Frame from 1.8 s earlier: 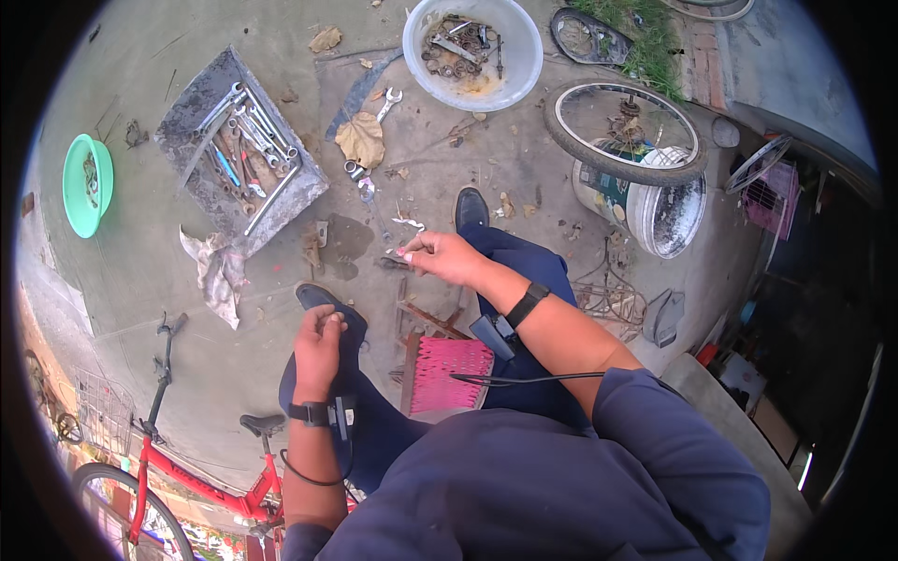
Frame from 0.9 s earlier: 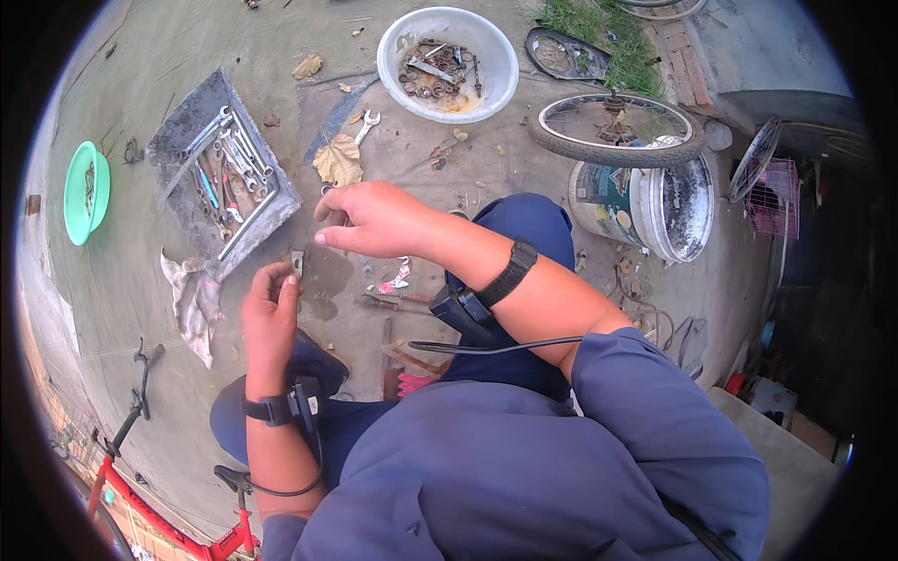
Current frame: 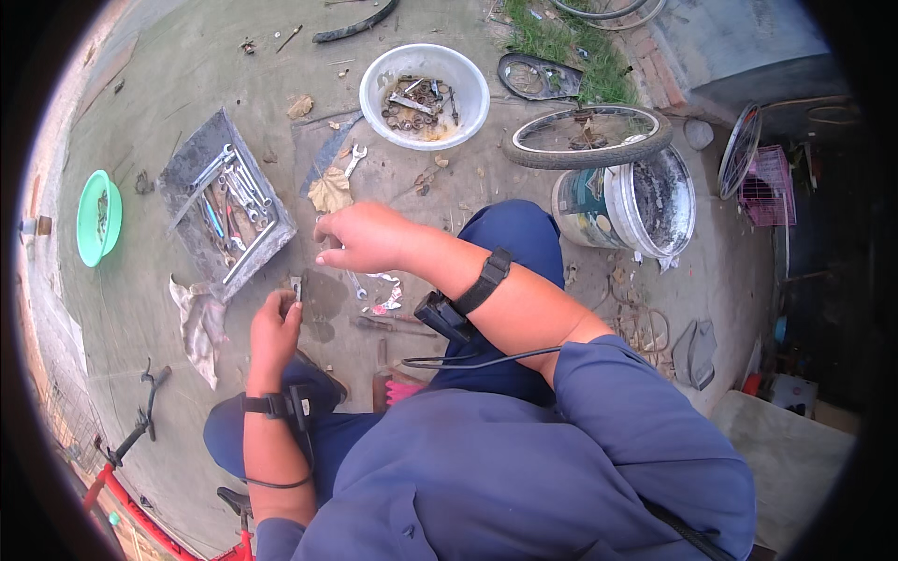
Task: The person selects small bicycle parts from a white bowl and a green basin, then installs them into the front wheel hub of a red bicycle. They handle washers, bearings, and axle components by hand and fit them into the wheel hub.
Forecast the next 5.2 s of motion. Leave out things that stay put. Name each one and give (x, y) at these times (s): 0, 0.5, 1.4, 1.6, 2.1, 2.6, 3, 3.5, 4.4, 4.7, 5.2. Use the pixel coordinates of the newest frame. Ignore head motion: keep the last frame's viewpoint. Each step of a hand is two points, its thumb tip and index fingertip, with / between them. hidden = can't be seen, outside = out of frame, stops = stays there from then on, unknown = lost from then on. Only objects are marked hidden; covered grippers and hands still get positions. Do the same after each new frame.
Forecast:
large dry leaf: (330, 191) (330, 191) (330, 191) (330, 191) (330, 191) (330, 191) (339, 159) (339, 151) stops
large silver combination wrench: (351, 165) (351, 165) (351, 165) (351, 165) (351, 165) (351, 165) (341, 199) (341, 196) (341, 196) (343, 194) (350, 195)
small metal socket: hidden hidden hidden hidden hidden hidden (335, 227) (335, 227) (353, 201) stops
left hand: (296, 306)/(293, 298) (295, 306)/(293, 299) (276, 324)/(271, 314) (267, 330)/(262, 318) (264, 345)/(256, 332) (272, 331)/(269, 321) (276, 326)/(273, 315) stops
right hand: (325, 263)/(326, 241) (325, 269)/(323, 245) (328, 292)/(324, 268) (329, 313)/(326, 288) (330, 284)/(327, 253) (338, 245)/(339, 223) (339, 204)/(351, 175) (344, 244)/(340, 230) (354, 212)/(358, 197) (338, 229)/(337, 210) (336, 238)/(341, 226)

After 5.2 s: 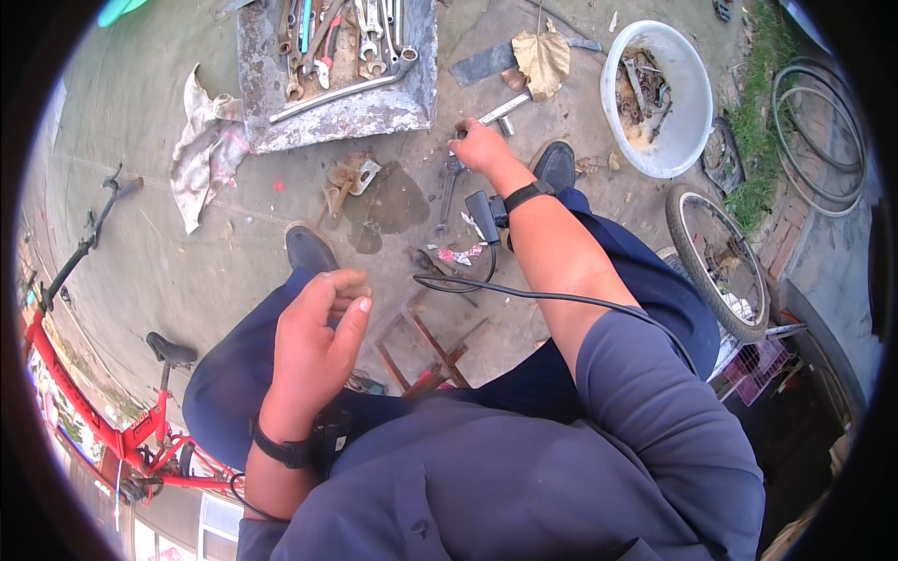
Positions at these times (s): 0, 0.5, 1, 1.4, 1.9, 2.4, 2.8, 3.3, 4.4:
white and purple wrapper scrap: (459, 152) (459, 152) (513, 52) (840, 127) hidden hidden hidden hidden hidden
left hand: (365, 305)/(359, 280) (369, 306)/(363, 282) (376, 312)/(371, 287) (371, 301)/(366, 276) (366, 269)/(360, 247) (342, 275)/(335, 259) (374, 300)/(367, 281) (363, 302)/(355, 288) (163, 391)/(152, 362)
right hand: (451, 143)/(462, 128) (452, 173)/(465, 163) (505, 52)/(517, 53) (840, 123)/(823, 98) (773, 237)/(768, 227) (635, 272)/(631, 264) (610, 296)/(612, 288) (627, 220)/(627, 211) (630, 202)/(616, 198)

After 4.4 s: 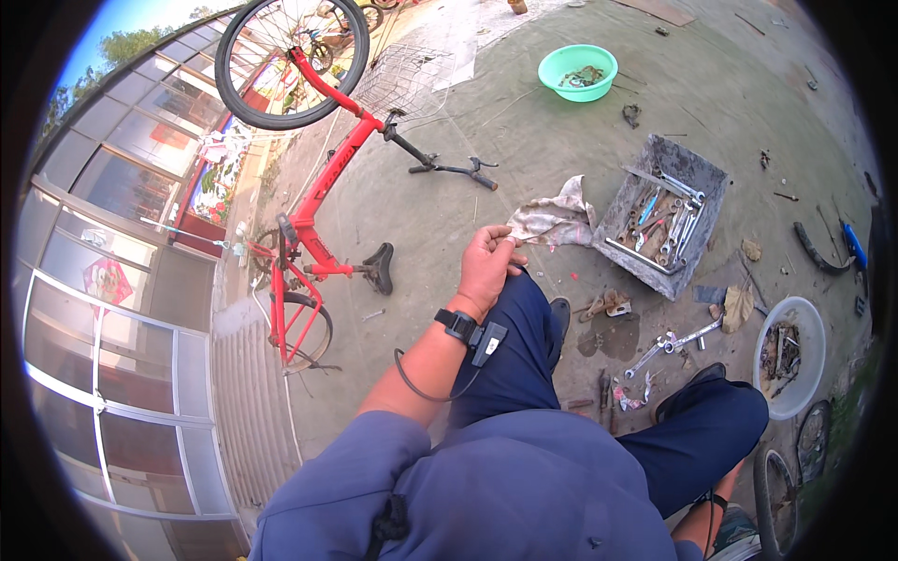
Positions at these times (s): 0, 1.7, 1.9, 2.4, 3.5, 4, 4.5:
white plastic bowl of parts: (789, 356) (788, 355) (787, 353) (796, 269) (662, 219) (665, 228) (670, 252)
left hand: (511, 238)/(511, 229) (510, 223)/(501, 209) (516, 221)/(508, 208) (648, 213)/(642, 211) (601, 238)/(606, 212) (601, 244)/(606, 215) (608, 259)/(616, 229)
right hand: (738, 435)/(729, 434) (763, 393)/(760, 390) (765, 396)/(762, 393) (813, 344)/(809, 342) (734, 282)/(730, 281) (770, 257)/(783, 259) (699, 270)/(706, 255)

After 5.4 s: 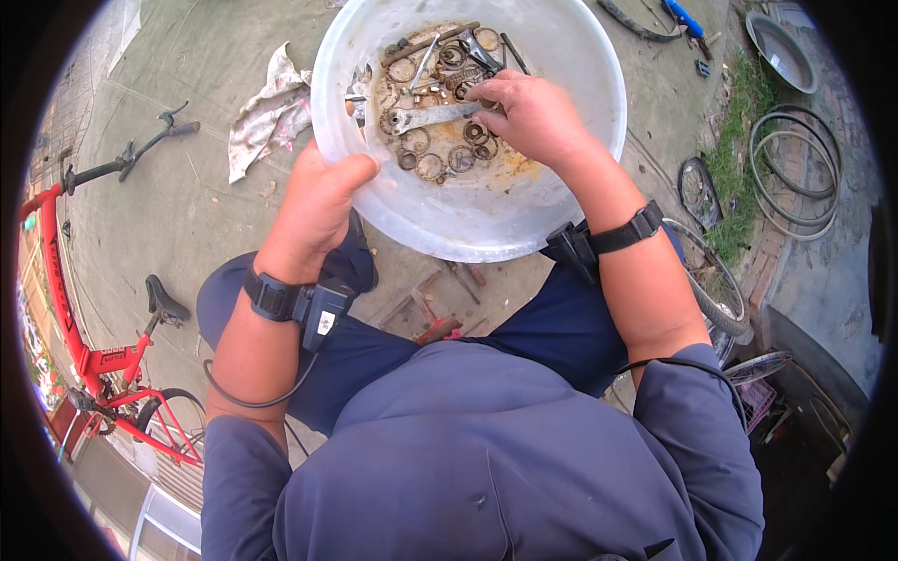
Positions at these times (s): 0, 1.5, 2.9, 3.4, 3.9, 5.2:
flat gray spanner: (442, 115) (506, 102) stops
right hand: (482, 115)/(475, 97) (530, 99)/(533, 91) (497, 150)/(499, 137) (494, 145)/(492, 131) (497, 160)/(490, 149) (525, 122)/(526, 115)

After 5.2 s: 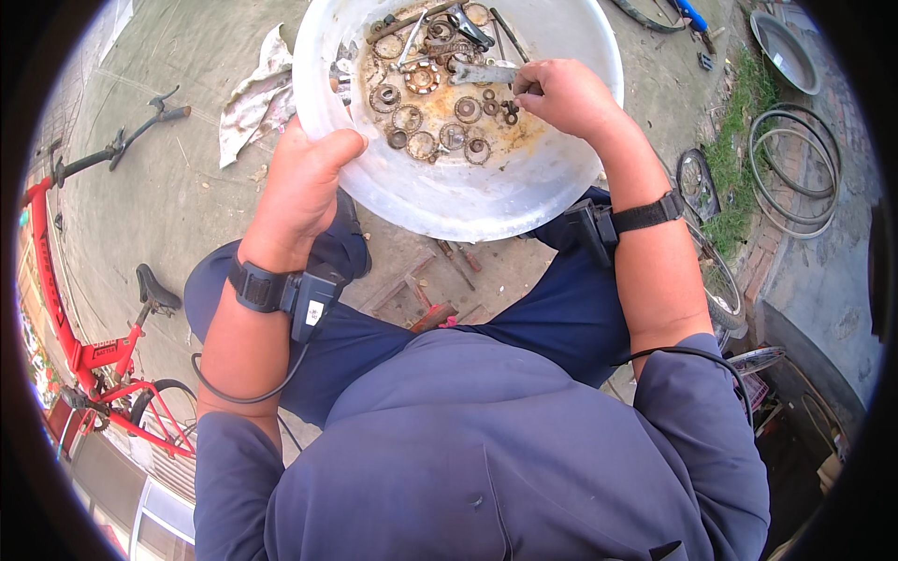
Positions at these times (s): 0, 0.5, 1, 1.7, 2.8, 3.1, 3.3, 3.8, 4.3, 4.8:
small round bearing cone: (477, 146) (477, 146) (477, 146) (477, 146) (484, 142) (487, 133) (483, 127) (462, 100) (509, 48) hidden
left hand: (358, 137)/(356, 84) (356, 139)/(357, 85) (356, 139)/(356, 84) (355, 140)/(359, 86) (362, 138)/(362, 86) (363, 134)/(365, 88) (362, 134)/(371, 94) (363, 135)/(372, 90) stops
right hand: (524, 100)/(525, 93) (528, 100)/(525, 93) (526, 109)/(521, 97) (525, 96)/(524, 83) (494, 147)/(486, 131) (494, 143)/(484, 128) (486, 126)/(473, 114) (502, 98)/(476, 78) (522, 58)/(514, 45) (530, 62)/(525, 48)

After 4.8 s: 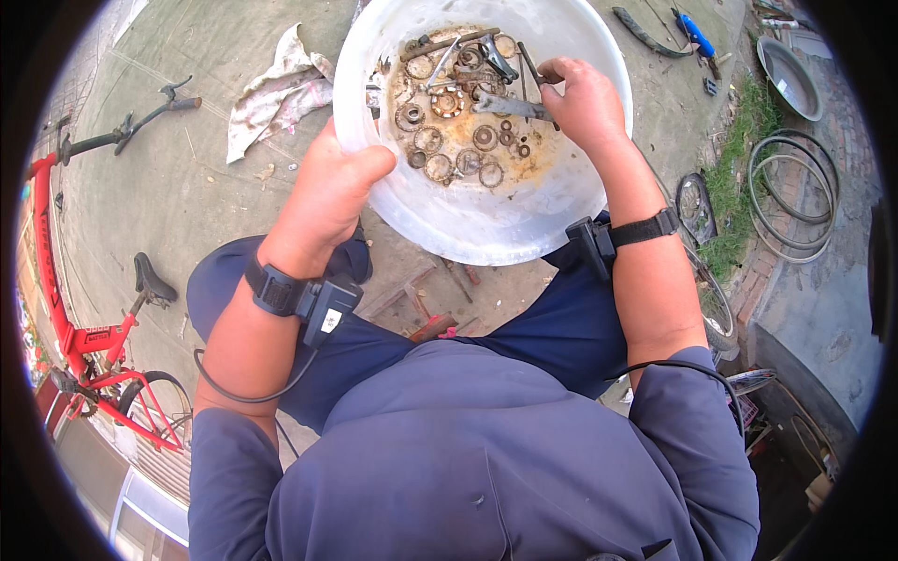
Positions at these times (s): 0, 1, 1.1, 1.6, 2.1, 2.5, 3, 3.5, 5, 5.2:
white plastic bowl of parts: (483, 119) (483, 123) (484, 124) (488, 133) (492, 137) (505, 122) (476, 163) (473, 207) hidden hidden
thin black axle rod: (533, 70) (534, 72) (530, 62) (541, 93) (541, 93) (541, 93) hidden hidden hidden hidden
left hand: (392, 154)/(403, 105) (394, 155)/(407, 105) (395, 157)/(407, 106) (398, 165)/(412, 114) (402, 173)/(415, 123) (406, 174)/(412, 123) (404, 176)/(405, 133) (421, 204)/(416, 180) (143, 371)/(151, 346) (98, 325)/(112, 305)
right hand: (547, 87)/(543, 72) (545, 90)/(543, 75) (539, 92)/(536, 76) (450, 143)/(430, 114) (451, 161)/(439, 137) (471, 149)/(459, 119) (507, 129)/(499, 96) (531, 139)/(526, 100) unknown

